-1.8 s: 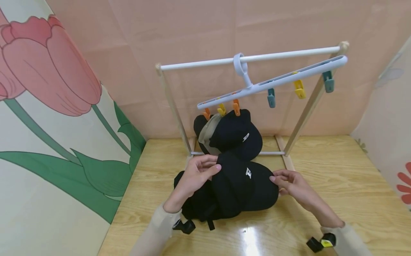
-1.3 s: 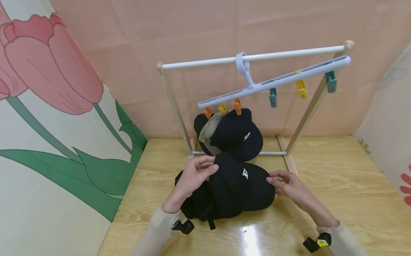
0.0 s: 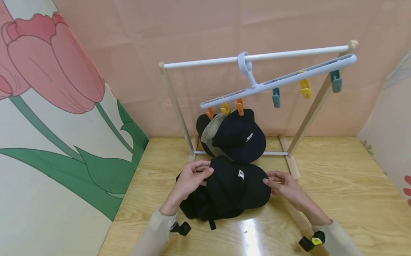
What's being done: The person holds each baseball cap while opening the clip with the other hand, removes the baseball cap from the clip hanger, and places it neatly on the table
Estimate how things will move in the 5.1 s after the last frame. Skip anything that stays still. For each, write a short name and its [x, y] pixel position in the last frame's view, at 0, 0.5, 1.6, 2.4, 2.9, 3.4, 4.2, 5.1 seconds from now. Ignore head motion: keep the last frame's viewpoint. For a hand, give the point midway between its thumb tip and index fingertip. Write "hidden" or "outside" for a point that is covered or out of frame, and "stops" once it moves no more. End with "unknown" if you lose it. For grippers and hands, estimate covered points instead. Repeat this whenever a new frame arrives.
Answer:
black baseball cap with white logo: [238, 183] [236, 186] [235, 191] stops
left hand: [221, 167] [219, 170] [218, 177] [216, 174] [216, 166] [218, 155] [221, 140] [229, 127]
right hand: [272, 178] [269, 180] [266, 185] [269, 184] [270, 180] [272, 168] [269, 136] [254, 110]

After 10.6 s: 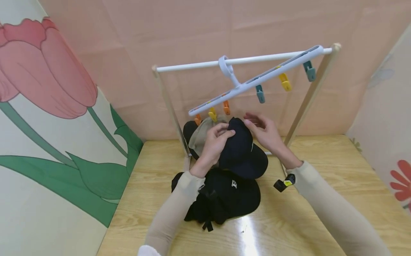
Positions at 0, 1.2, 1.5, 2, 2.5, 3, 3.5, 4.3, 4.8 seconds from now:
navy baseball cap: [242, 151] [247, 151] [248, 152] [253, 154] [258, 158] [261, 162] [259, 169] [250, 174] [247, 175]
left hand: [242, 129] [248, 132] [250, 133] [252, 133] [250, 137] [252, 146] [248, 156] [235, 163] [232, 165]
right hand: [254, 117] [279, 149] [276, 156] [281, 157] [289, 156] [291, 159] [288, 162] [280, 164] [277, 163]

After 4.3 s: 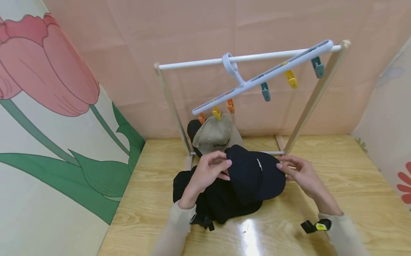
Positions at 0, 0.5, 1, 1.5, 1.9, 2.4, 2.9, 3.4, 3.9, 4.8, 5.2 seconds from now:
navy baseball cap: [254, 174] [252, 175] [249, 177] [250, 178] [250, 179] [249, 185] [247, 188] [245, 189] stops
left hand: [239, 163] [236, 165] [233, 169] [234, 171] [234, 174] [235, 179] [233, 180] [230, 179] [221, 158] [212, 138] [213, 134]
right hand: [286, 164] [282, 163] [279, 166] [280, 167] [279, 168] [277, 175] [275, 177] [272, 180] [269, 170] [236, 130] [226, 121]

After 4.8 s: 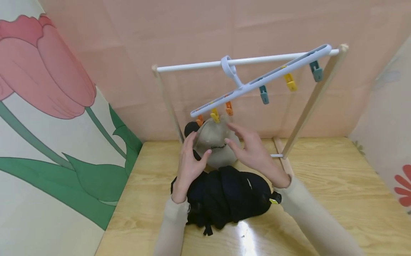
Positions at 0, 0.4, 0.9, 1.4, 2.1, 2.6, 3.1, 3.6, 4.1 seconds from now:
left hand: [211, 141] [211, 137] [213, 133] [215, 129] [218, 128] stops
right hand: [234, 132] [225, 124] [223, 117] [220, 114] [222, 115] [221, 113] [220, 111] stops

